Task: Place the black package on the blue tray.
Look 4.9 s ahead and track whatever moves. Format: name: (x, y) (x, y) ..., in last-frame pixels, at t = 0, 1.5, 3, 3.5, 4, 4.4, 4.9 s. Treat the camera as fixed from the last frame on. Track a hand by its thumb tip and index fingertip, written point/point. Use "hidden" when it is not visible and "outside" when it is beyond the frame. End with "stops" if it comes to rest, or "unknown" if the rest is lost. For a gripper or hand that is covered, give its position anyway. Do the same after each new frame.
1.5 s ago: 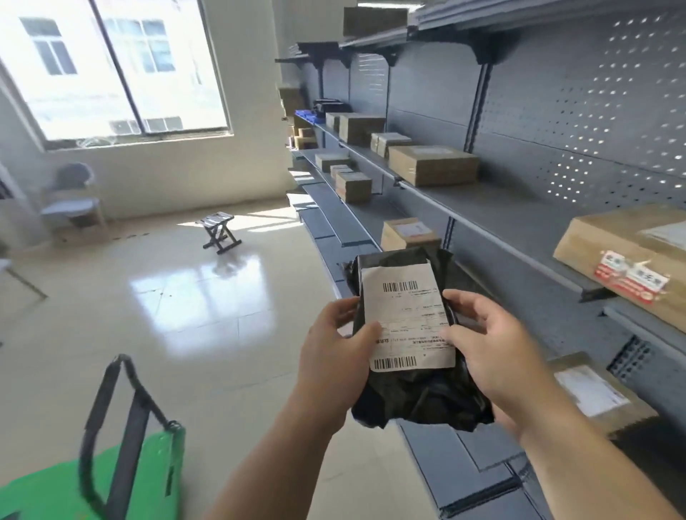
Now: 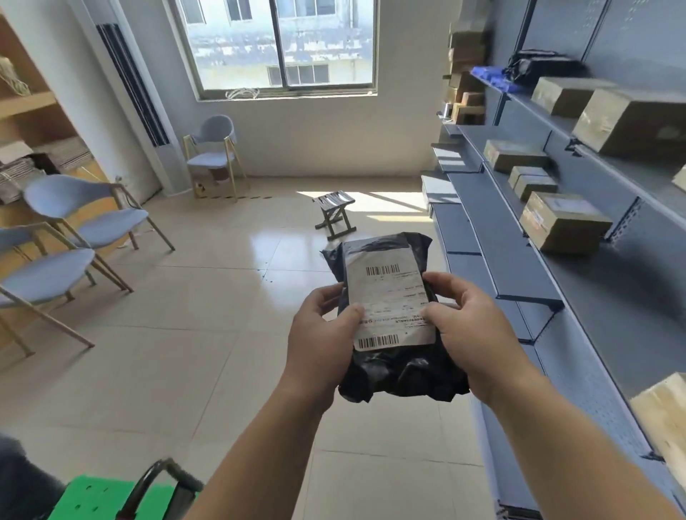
crinkled black package with white label: (391, 316) (390, 108) (452, 59) (502, 45) (530, 46) stops
left hand: (357, 306)/(348, 288) (377, 103)/(375, 99) (445, 54)/(445, 50) (495, 36)/(499, 34) (524, 35)/(530, 32) (526, 35)/(529, 35) (519, 34)/(526, 30)
right hand: (429, 307)/(422, 275) (401, 102)/(399, 92) (458, 53)/(461, 46) (504, 38)/(511, 30) (528, 34)/(541, 29) (528, 32)/(543, 27) (520, 35)/(533, 31)

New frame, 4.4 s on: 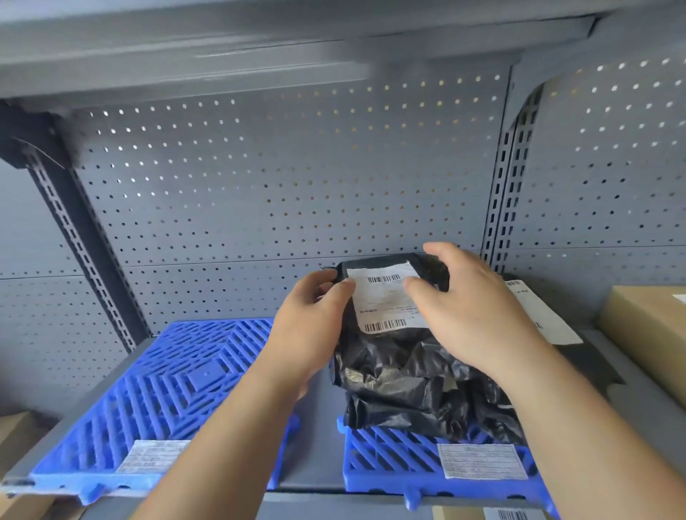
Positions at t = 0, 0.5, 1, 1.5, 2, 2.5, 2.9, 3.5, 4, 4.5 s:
crinkled black package with white label: (388, 313) (386, 310) (437, 316) (437, 316) hidden hidden hidden hidden hidden hidden
left hand: (346, 278)/(345, 271) (348, 290)/(340, 266) (493, 341)/(469, 278) unknown
right hand: (410, 275)/(422, 240) (421, 300)/(439, 265) (581, 372)/(610, 324) unknown

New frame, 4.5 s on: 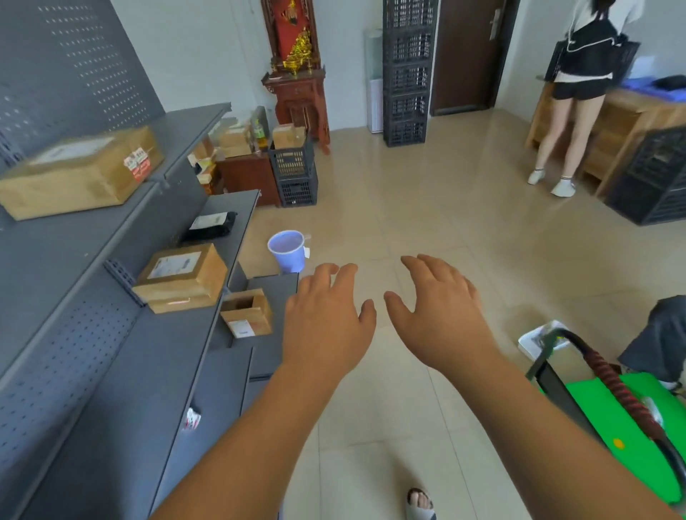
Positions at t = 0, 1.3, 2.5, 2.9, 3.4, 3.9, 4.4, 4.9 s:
smaller flat black package with white label: (210, 224) (210, 224) (210, 224) (210, 224) (210, 224) (211, 224) (216, 214) (216, 196)
left hand: (367, 298)/(351, 263) (306, 143)/(298, 136) (233, 156)/(225, 157) (226, 177)/(217, 181) (220, 208)/(210, 214) (215, 222)/(213, 230) (218, 213)/(217, 214) (220, 195)/(214, 200)
right hand: (390, 291)/(407, 256) (317, 138)/(324, 129) (237, 147)/(233, 145) (227, 164)/(221, 166) (225, 197)/(222, 199) (220, 213)/(222, 215) (222, 203)/(222, 206) (218, 185)/(219, 181)

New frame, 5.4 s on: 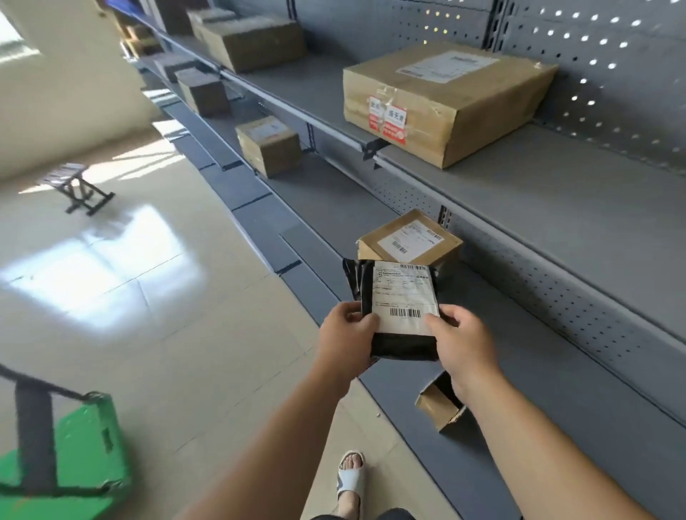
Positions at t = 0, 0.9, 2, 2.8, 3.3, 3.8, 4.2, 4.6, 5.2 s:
smaller flat black package with white label: (399, 307) (57, 263) (16, 125) (6, 68) (4, 49) (9, 25) (28, 14) (36, 6) outside
left hand: (372, 314)/(368, 305) (33, 284)/(36, 279) outside/(1, 134) outside outside outside/(2, 29) (18, 14)/(20, 16) (27, 7)/(30, 9) outside
right hand: (428, 311)/(430, 311) (95, 253)/(95, 250) (40, 123)/(42, 122) (24, 67)/(24, 66) (20, 49)/(20, 48) (24, 25)/(20, 23) (40, 13)/(39, 12) (46, 4)/(46, 4) outside

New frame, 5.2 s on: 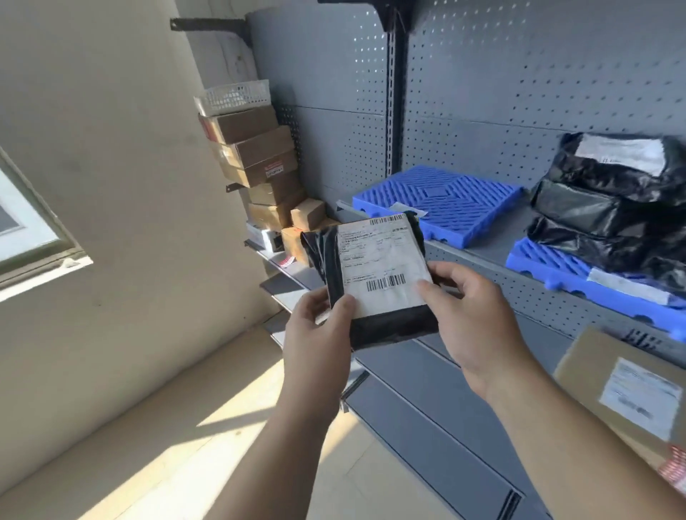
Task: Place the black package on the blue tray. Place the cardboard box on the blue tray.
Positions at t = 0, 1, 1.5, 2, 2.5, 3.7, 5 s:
smaller flat black package with white label: (375, 279) outside outside outside outside outside hidden
left hand: (348, 298)/(346, 289) (659, 146)/(667, 136) outside outside outside outside unknown
right hand: (419, 281)/(414, 271) outside outside outside outside outside unknown

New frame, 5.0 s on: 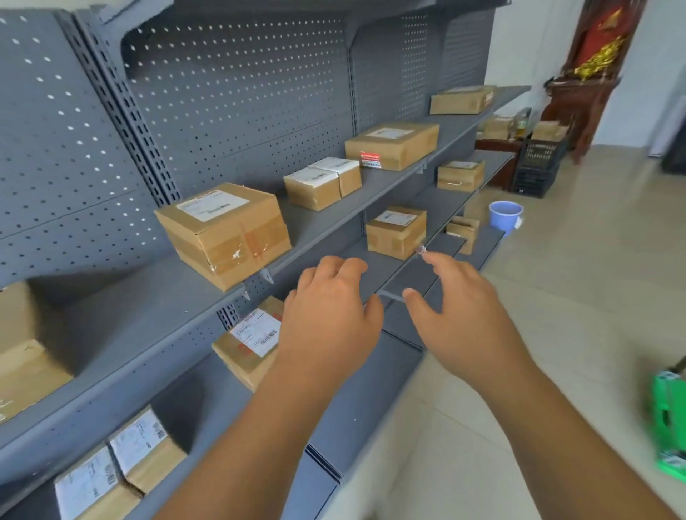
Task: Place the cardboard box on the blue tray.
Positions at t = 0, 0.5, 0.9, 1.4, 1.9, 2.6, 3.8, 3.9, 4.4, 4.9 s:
small cardboard box with white label: (312, 188) (312, 188) (312, 188) (312, 188) (312, 188) (312, 188) (316, 187) (318, 185) (318, 181) (322, 255)
small cardboard box with white label: (340, 175) (340, 175) (340, 175) (340, 175) (340, 175) (340, 175) (349, 169) (350, 168) (344, 151) (345, 189)
left hand: (372, 292)/(361, 262) (407, 212)/(404, 200) (433, 182)/(429, 171) (411, 165)/(401, 155) (344, 166)/(333, 158) (329, 163)/(313, 164) (344, 173)/(322, 169) (349, 169)/(324, 167) (354, 165)/(327, 154) (376, 212)/(329, 215)
right hand: (408, 288)/(423, 254) (430, 208)/(443, 189) (452, 176)/(461, 160) (425, 150)/(425, 136) (354, 152)/(351, 142) (330, 158)/(321, 154) (354, 166)/(344, 163) (356, 165)/(345, 162) (359, 142)/(333, 136) (368, 175)/(327, 171)

